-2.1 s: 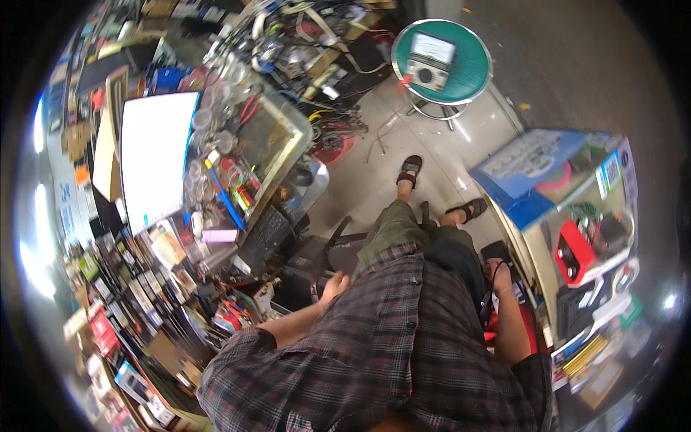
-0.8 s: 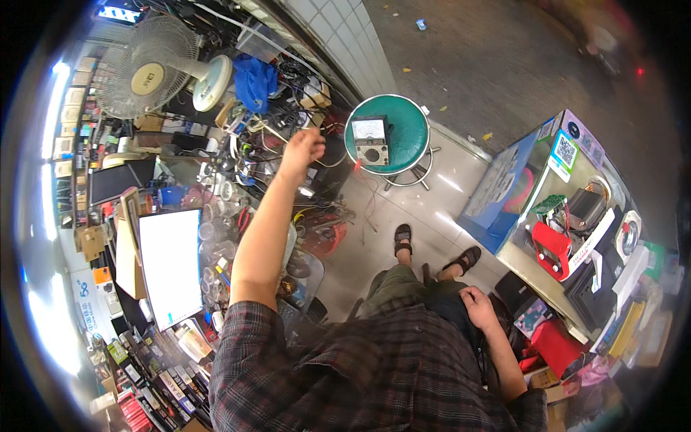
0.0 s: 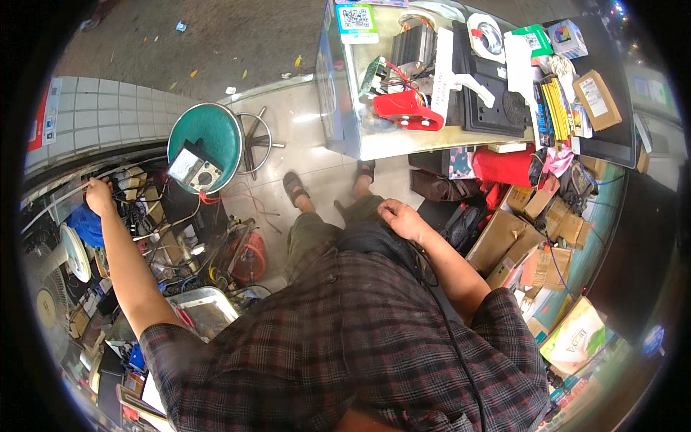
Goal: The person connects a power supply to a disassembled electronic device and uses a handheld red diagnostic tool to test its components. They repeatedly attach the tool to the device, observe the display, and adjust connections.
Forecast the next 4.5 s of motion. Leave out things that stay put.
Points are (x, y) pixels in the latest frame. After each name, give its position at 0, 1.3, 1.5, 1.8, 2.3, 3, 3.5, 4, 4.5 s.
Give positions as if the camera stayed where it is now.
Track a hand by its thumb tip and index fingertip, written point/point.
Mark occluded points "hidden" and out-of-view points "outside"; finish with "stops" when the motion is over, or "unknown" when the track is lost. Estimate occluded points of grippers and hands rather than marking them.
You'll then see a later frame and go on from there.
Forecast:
white braided power cable: (59, 202) (114, 163) (109, 173) (123, 136) (122, 297) (265, 174) (239, 190) (295, 188) (311, 161)
right hand: (379, 210)/(380, 209) (103, 166)/(111, 148) (99, 94)/(115, 100) (102, 111)/(103, 90) (226, 252)/(224, 216) (388, 192)/(382, 202) (419, 215)/(412, 217) (459, 197)/(456, 187) (454, 149)/(442, 149)

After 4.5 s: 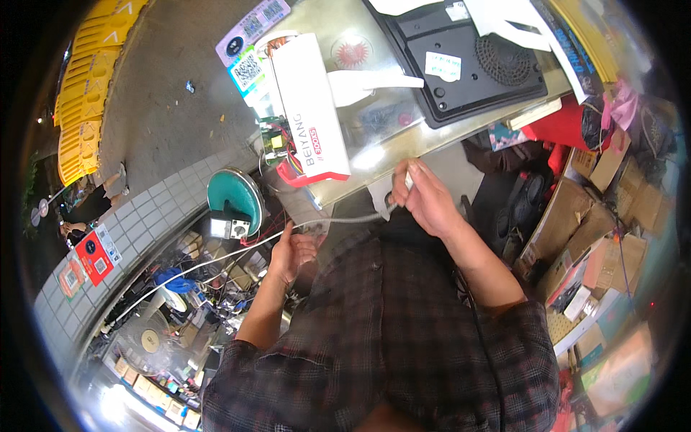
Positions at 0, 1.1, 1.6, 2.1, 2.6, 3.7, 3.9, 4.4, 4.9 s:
white braided power cable: (254, 245) (285, 219) (281, 232) (283, 224) (344, 191) (251, 244) (254, 238) (281, 229) (205, 254)
disassembled white and red LED lamp: (306, 113) (306, 113) (306, 113) (295, 116) (290, 120) (329, 114) (322, 114) (297, 116) (289, 114)
left hand: (289, 226)/(308, 240) (256, 179)/(247, 183) (243, 183)/(239, 184) (245, 185)/(240, 180) (249, 181)/(245, 175) (306, 174)/(298, 172) (299, 175)/(288, 170) (266, 176)/(271, 180) (254, 177)/(263, 176)
right hand: (412, 168)/(396, 173) (332, 193)/(344, 146) (330, 199)/(338, 156) (325, 193)/(340, 141) (369, 168)/(370, 137) (404, 139)/(400, 129) (396, 138)/(391, 132) (368, 136)/(363, 132) (355, 139)/(351, 134)

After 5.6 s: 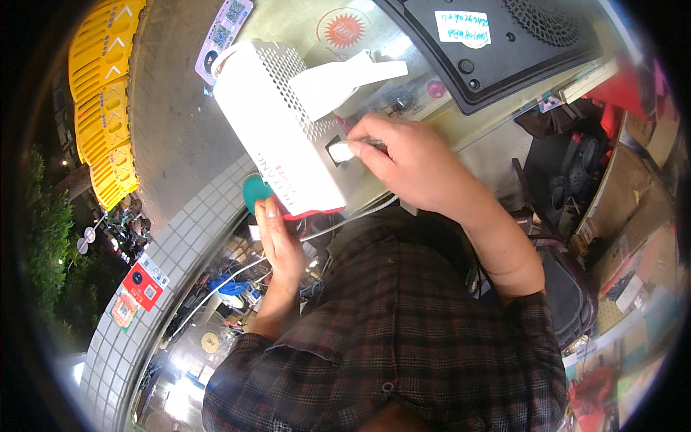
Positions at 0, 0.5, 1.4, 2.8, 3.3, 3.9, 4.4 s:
disassembled white and red LED lamp: (281, 132) (287, 130) (294, 122) (376, 67) (367, 71) stops
left hand: (264, 206)/(278, 206) (269, 208)/(288, 200) (282, 201)/(301, 194) (304, 199)/(259, 162) (309, 164)/(265, 110) (307, 187)/(249, 143) (354, 263)/(340, 233)
right hand: (356, 147)/(360, 143) (356, 146)/(366, 142) (368, 191)/(373, 161) (406, 144)/(411, 146) (399, 154)/(399, 141) (399, 153)/(401, 137) (403, 145)/(407, 138)

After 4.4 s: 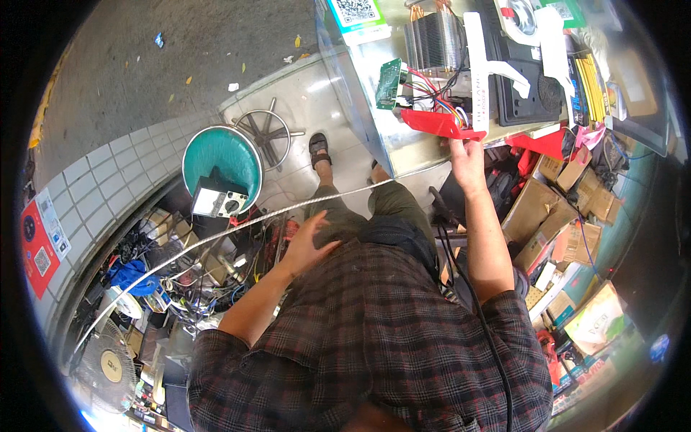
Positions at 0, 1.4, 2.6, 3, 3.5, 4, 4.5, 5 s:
disassembled white and red LED lamp: (445, 76) (447, 72) (440, 94) (438, 101) (443, 105) (445, 86) (441, 83) (440, 75)
left hand: (337, 246)/(326, 211) (318, 247)/(311, 230) (322, 234)/(314, 230) (341, 249)/(332, 238) stops
right hand: (447, 132)/(446, 129) (446, 134)/(452, 119) (441, 123)/(445, 101) (452, 134)/(467, 111) (468, 134)/(451, 128) (464, 127)/(449, 124) stops

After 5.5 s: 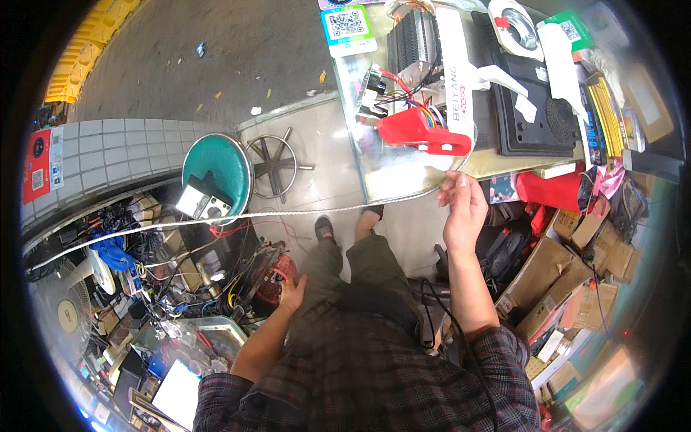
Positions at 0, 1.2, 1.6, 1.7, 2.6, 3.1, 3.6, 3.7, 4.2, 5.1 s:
disassembled white and red LED lamp: (430, 86) (432, 98) (426, 93) (425, 92) (430, 96) (422, 97) (428, 119) (432, 126) (435, 125) (444, 138)
left hand: (306, 280)/(294, 276) (290, 266)/(285, 269) (292, 266)/(286, 270) (292, 267)/(286, 271) (291, 260)/(295, 246) (326, 20)/(320, 18) outside outside outside outside
right hand: (460, 176)/(446, 173) (427, 166)/(419, 167) (424, 171)/(415, 172) (425, 171)/(415, 172) (426, 167)/(414, 167) (421, 168)/(408, 168) (420, 192)/(417, 185) (422, 198)/(418, 192) (440, 170)/(412, 165) (451, 172)/(423, 170)

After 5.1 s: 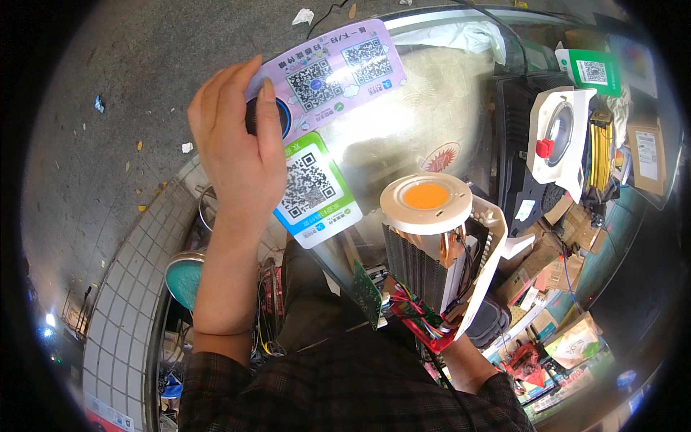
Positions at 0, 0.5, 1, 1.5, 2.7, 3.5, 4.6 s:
disassembled white and red LED lamp: (437, 259) (437, 250) (430, 232) (426, 244) (391, 264) stops
left hand: (267, 92)/(261, 63) (275, 85)/(258, 55) (263, 76)/(252, 52) (166, 330)/(106, 242) (318, 314)/(290, 298) (314, 313)/(287, 298) unknown
right hand: (442, 273)/(413, 259) (443, 272)/(412, 258) (435, 281)/(410, 267) (421, 279)/(397, 271) stops

